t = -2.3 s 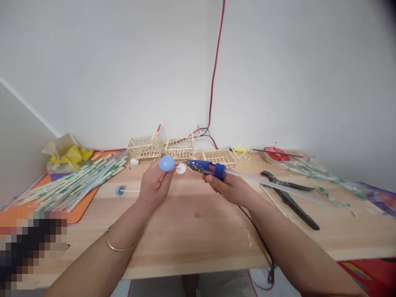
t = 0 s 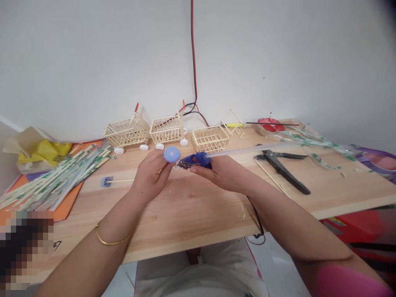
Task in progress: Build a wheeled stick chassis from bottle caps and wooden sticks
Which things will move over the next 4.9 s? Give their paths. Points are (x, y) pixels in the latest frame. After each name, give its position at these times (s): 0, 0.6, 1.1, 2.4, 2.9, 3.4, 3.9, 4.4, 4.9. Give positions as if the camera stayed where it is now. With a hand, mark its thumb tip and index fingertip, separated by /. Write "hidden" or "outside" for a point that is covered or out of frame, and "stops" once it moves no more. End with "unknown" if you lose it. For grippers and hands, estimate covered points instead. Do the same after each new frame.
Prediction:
stick axle with one blue and one white bottle cap: (174, 160) (175, 161) (172, 159) (170, 160) (150, 148) (167, 162) stops
blue hot glue gun: (196, 160) (196, 161) (201, 156) (198, 157) (194, 176) (197, 181) stops
left hand: (173, 164)/(177, 162) (174, 163)/(177, 161) (172, 162)/(173, 160) (172, 160)/(170, 161) (154, 151)/(155, 149) (168, 166)/(174, 160) (167, 168)/(173, 163) stops
right hand: (192, 168)/(184, 158) (192, 169)/(181, 159) (196, 164)/(190, 163) (195, 164)/(189, 164) (200, 184)/(200, 173) (193, 176)/(190, 156) (191, 175)/(187, 161) (190, 176)/(187, 164) (188, 177)/(184, 165)

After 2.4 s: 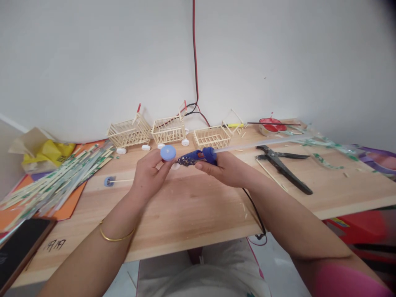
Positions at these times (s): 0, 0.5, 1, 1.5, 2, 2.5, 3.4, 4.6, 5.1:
stick axle with one blue and one white bottle cap: (172, 160) (153, 148) (170, 162) (170, 164) (170, 164) (170, 163) (170, 164) (160, 150) (159, 151)
blue hot glue gun: (200, 157) (196, 176) (198, 181) stops
left hand: (174, 160)/(172, 161) (156, 151)/(157, 149) (170, 166)/(176, 160) (169, 168)/(175, 163) (172, 169)/(177, 165) (172, 169)/(178, 164) (172, 169)/(177, 163) (160, 151)/(162, 147) (161, 150)/(162, 150)
right hand: (197, 164)/(191, 164) (201, 184)/(202, 173) (195, 176)/(192, 156) (192, 175)/(188, 161) (192, 175)/(188, 164) (190, 176)/(186, 165) (190, 176)/(185, 165) (194, 168)/(192, 162) (211, 144)/(216, 154)

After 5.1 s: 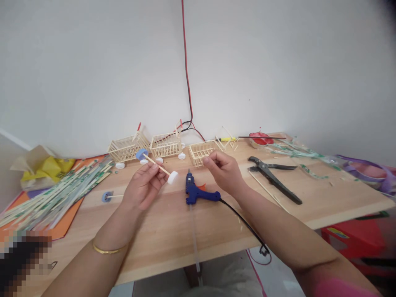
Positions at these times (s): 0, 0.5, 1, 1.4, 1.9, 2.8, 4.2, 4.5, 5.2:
stick axle with one blue and one white bottle cap: (157, 166) (163, 169) (157, 167) (153, 165) (154, 163) (171, 175) (187, 175) (188, 174) (175, 195)
stick axle with two blue bottle caps: (123, 196) (123, 196) (123, 196) (123, 196) (123, 196) (123, 196) (125, 198) (126, 195) (159, 179)
left hand: (160, 165)/(160, 165) (169, 172)/(166, 174) (162, 169)/(162, 166) (154, 167)/(154, 164) (158, 165)/(159, 163) (175, 179)/(177, 175) (117, 198)/(125, 196) (121, 197)/(124, 201) (155, 181)/(157, 183)
right hand: (204, 159)/(210, 168) (196, 168)/(200, 174) (186, 191)/(185, 162) (191, 176)/(190, 185) (206, 158)/(210, 173) (192, 177)/(187, 175) (193, 176)/(191, 175) (194, 176)/(191, 175) (186, 187)/(185, 191)

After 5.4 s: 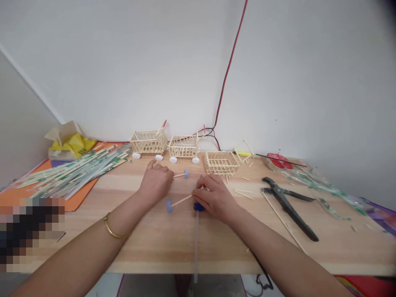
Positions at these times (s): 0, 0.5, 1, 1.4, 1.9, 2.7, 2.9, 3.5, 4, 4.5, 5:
stick axle with one blue and one white bottle cap: (184, 199) (185, 198) (185, 197) (185, 197) (185, 196) (190, 188) (192, 184) (192, 181) stops
left hand: (171, 178)/(170, 181) (174, 181)/(170, 180) (179, 178)/(188, 173) (179, 180)/(186, 177) (181, 179)/(184, 177) (167, 165)/(162, 172) (179, 187)/(182, 164) (186, 182)/(187, 183) (182, 179)/(184, 179) stops
right hand: (196, 194)/(195, 197) (196, 194)/(195, 197) (196, 193)/(196, 197) (197, 193)/(196, 196) (196, 193)/(196, 195) (202, 187)/(201, 189) (205, 184)/(204, 184) (201, 193)/(205, 173) (207, 186)/(209, 171) (206, 187)/(206, 176) (205, 187)/(205, 177)

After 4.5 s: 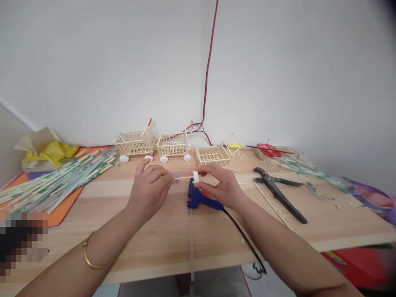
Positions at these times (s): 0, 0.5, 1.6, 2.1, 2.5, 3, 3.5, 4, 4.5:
stick axle with one blue and one white bottle cap: (179, 178) (179, 179) (179, 179) (167, 168) (165, 167) (162, 165) (165, 168) (170, 172) (172, 174)
left hand: (171, 180)/(174, 181) (171, 180)/(174, 181) (171, 180)/(174, 181) (161, 174)/(163, 174) (160, 173)/(162, 173) (157, 172)/(160, 170) (159, 174)/(161, 173) (163, 177)/(167, 176) (165, 178)/(168, 177)
right hand: (197, 184)/(196, 173) (196, 185)/(195, 175) (196, 185)/(195, 174) (207, 171)/(209, 170) (240, 150)/(237, 162) (272, 142)/(254, 155) (232, 154)/(229, 151) (214, 168)/(206, 158) (220, 161)/(217, 155)

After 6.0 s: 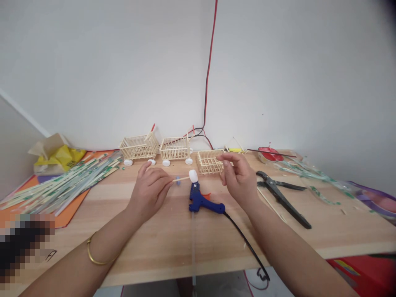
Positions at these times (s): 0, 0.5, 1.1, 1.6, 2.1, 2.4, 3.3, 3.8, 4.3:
stick axle with one blue and one white bottle cap: (177, 180) (177, 180) (177, 180) (176, 180) (177, 179) (177, 181) (168, 186) (166, 196) (167, 200)
left hand: (170, 183)/(174, 181) (170, 183)/(173, 181) (170, 183)/(173, 182) (169, 184)/(174, 182) (169, 183)/(173, 181) (170, 183)/(174, 181) (164, 185)/(164, 190) (160, 195)/(158, 203) (162, 199)/(160, 205)
right hand: (226, 163)/(222, 158) (223, 164)/(226, 157) (213, 172)/(213, 159) (241, 159)/(236, 155) (236, 161)/(231, 157) (208, 178)/(210, 167) (231, 159)/(228, 158) (225, 162)/(222, 162) (223, 162)/(221, 162)

